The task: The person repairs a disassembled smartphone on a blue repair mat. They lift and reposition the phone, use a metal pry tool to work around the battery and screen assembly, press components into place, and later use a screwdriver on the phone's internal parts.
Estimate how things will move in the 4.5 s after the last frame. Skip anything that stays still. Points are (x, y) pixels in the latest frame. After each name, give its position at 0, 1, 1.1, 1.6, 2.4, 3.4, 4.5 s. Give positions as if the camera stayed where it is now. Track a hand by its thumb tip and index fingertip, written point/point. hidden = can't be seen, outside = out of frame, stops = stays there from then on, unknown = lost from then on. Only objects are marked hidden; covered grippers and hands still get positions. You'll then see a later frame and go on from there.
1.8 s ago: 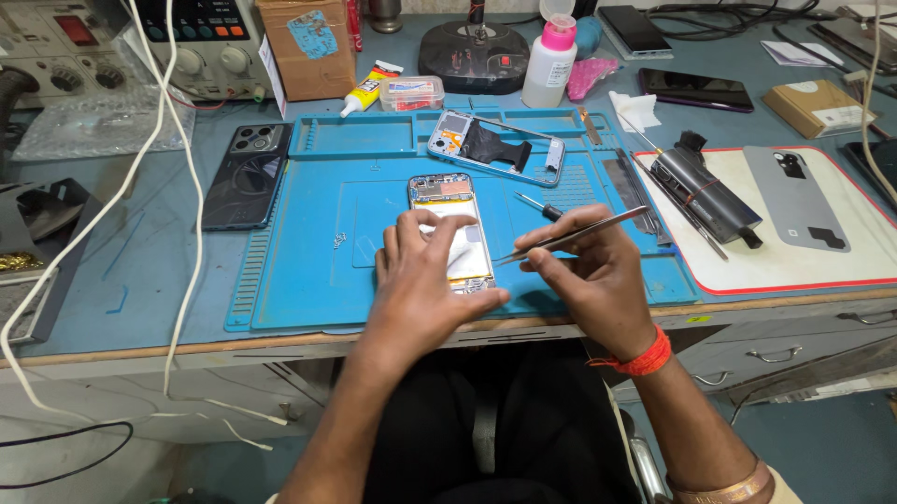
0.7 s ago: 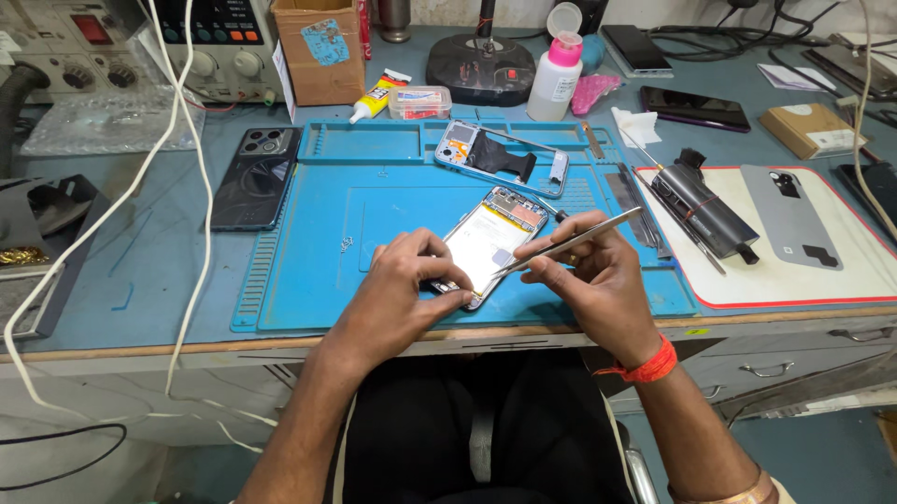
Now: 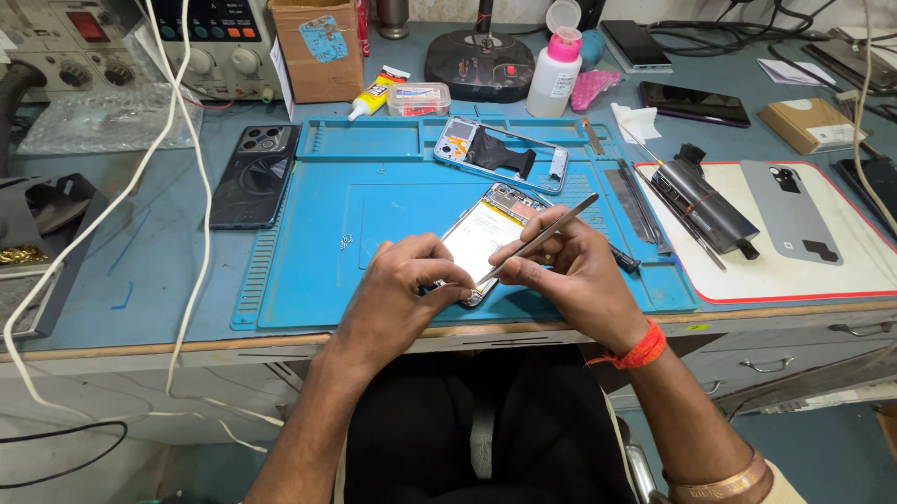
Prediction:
metal tweezers: (541, 238) (547, 254) (548, 258) (540, 266) (539, 266) (540, 265) (546, 264)
left hand: (467, 296)/(468, 288) (460, 292)/(469, 279) (457, 287)/(465, 268) (462, 295)/(464, 242) (462, 295)/(464, 241) (460, 293)/(463, 234) (459, 292)/(458, 232)
right hand: (515, 263)/(527, 239) (515, 277)/(534, 252) (515, 282)/(534, 258) (507, 289)/(519, 267) (505, 289)/(519, 268) (505, 289)/(514, 265) (510, 289)/(527, 266)

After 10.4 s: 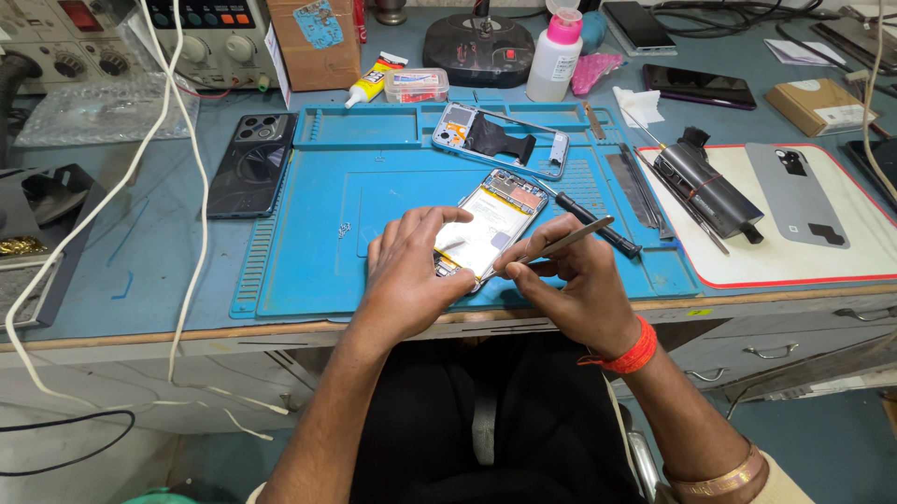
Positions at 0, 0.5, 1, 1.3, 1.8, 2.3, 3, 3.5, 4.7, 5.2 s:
metal tweezers: (551, 248) (547, 249) (548, 249) (561, 247) (586, 239) (607, 227) (585, 177) (562, 130) (560, 293) (590, 295)
left hand: (468, 283)/(464, 220) (468, 281)/(463, 221) (471, 282)/(464, 221) (468, 280)/(463, 221) (475, 285)/(469, 217) (474, 275)/(460, 210) (480, 264)/(443, 200) (520, 309)/(503, 237) (471, 278)/(436, 175) (471, 278)/(436, 178)
right hand: (512, 271)/(532, 248) (510, 271)/(530, 253) (510, 271)/(523, 255) (521, 263)/(541, 244) (538, 247)/(564, 229) (561, 224)/(589, 210) (558, 182)/(559, 173) (541, 147)/(537, 140) (564, 296)/(541, 270) (594, 294)/(563, 261)

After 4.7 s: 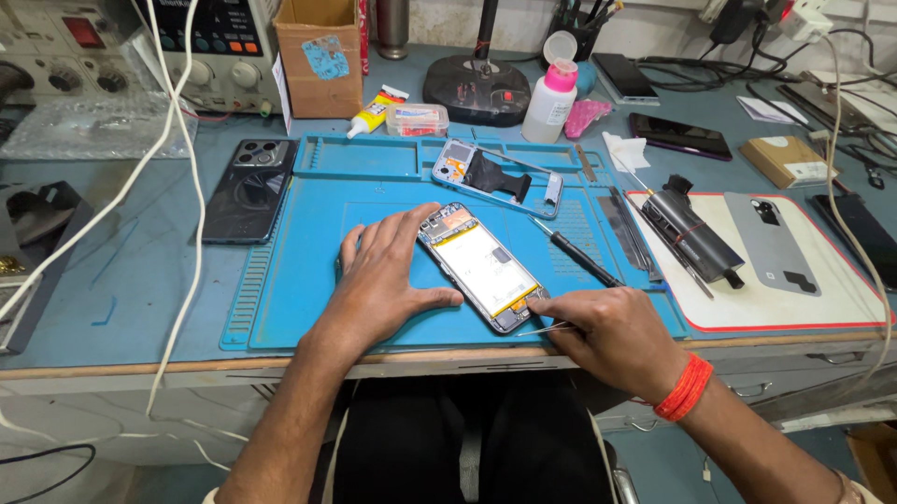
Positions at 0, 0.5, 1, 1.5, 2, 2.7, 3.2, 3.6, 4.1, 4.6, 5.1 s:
metal tweezers: (549, 328) (578, 330) (563, 322) (562, 332) (552, 345) (540, 362) (539, 369) (536, 345) (489, 245) (487, 245) (595, 219)
left hand: (462, 310)/(431, 206) (462, 309)/(430, 209) (462, 312)/(432, 211) (461, 313)/(433, 214) (465, 318)/(439, 212) (466, 313)/(437, 214) (467, 315)/(440, 216) (467, 313)/(441, 212) (471, 313)/(441, 215) (465, 307)/(428, 206) (456, 309)/(425, 229)
right hand: (553, 330)/(531, 304) (582, 330)/(552, 296) (565, 325)/(548, 305) (570, 334)/(536, 300) (558, 344)/(530, 309) (565, 362)/(523, 316) (553, 361)/(525, 321) (552, 345)/(521, 311) (503, 254)/(479, 230) (496, 258)/(476, 228) (602, 237)/(599, 212)

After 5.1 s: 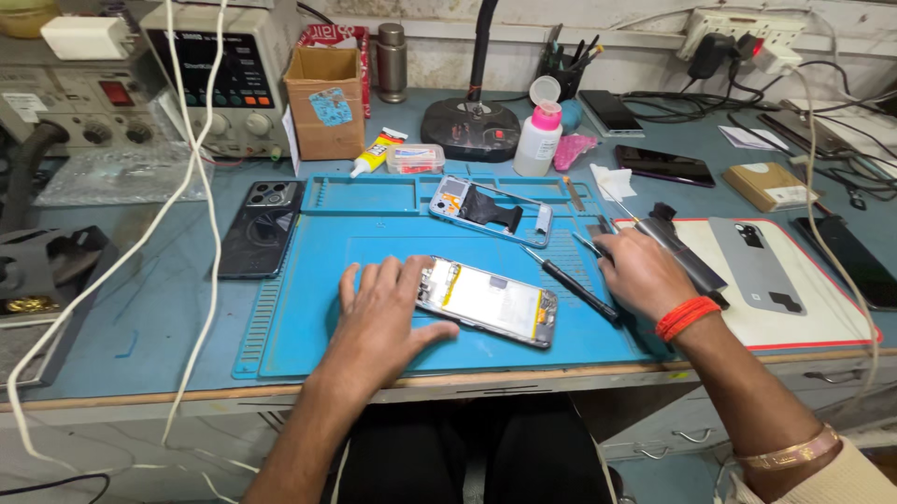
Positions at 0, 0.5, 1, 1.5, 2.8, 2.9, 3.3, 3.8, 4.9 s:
opened smartphone with exposed battery: (486, 301) (486, 301) (472, 291) (457, 261) (460, 240) (460, 241) (452, 236) (459, 245) (480, 297)
metal tweezers: (590, 245) hidden hidden hidden (600, 261) stops
light blue phone midframe: (489, 211) (485, 209) (495, 179) (532, 210) (462, 239) (461, 240) (456, 236) (462, 244) (482, 291)
left hand: (456, 335)/(425, 259) (436, 335)/(443, 253) (433, 322)/(416, 252) (439, 232)/(402, 180) (442, 213)/(419, 162) (442, 212)/(420, 162) (429, 206)/(412, 168) (424, 209)/(397, 168) (474, 305)/(462, 282)
right hand: (597, 262)/(594, 238) (511, 253)/(510, 189) (522, 228)/(528, 165) (573, 257)/(552, 210) (492, 295)/(482, 244) (492, 295)/(480, 245) (486, 298)/(484, 246) (488, 298)/(488, 264) (502, 307)/(496, 282)

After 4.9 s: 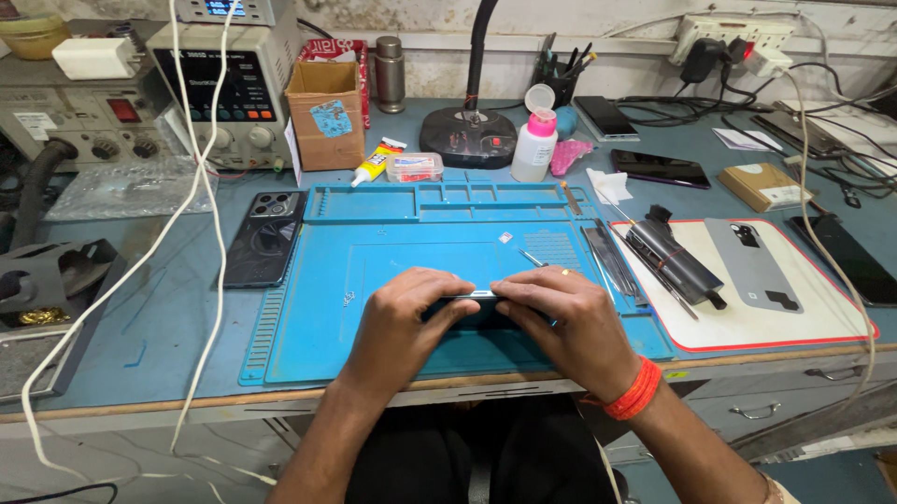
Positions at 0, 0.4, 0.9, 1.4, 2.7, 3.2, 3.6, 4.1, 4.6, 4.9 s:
opened smartphone with exposed battery: (481, 301) (483, 312) (481, 321) (484, 315) (482, 304) (472, 302) (477, 280) (495, 290) (501, 279) (511, 303)
light blue phone midframe: (481, 294) (483, 308) (478, 315) (481, 310) (482, 298) (469, 294) (474, 261) (495, 286) (501, 268) (513, 293)
left hand: (475, 309)/(462, 287) (478, 321)/(465, 304) (478, 328)/(470, 305) (477, 321)/(468, 302) (478, 307)/(469, 291) (473, 307)/(457, 268) (451, 290)/(438, 257) (487, 308)/(479, 277) (489, 301)/(479, 266) (503, 315)/(491, 295)
right hand: (503, 311)/(496, 286) (506, 322)/(503, 306) (496, 314)/(494, 307) (489, 305)/(494, 302) (503, 318)/(489, 293) (497, 311)/(488, 289) (516, 290)/(515, 262) (525, 294)/(513, 265) (568, 263)/(561, 241) (526, 312)/(521, 273)

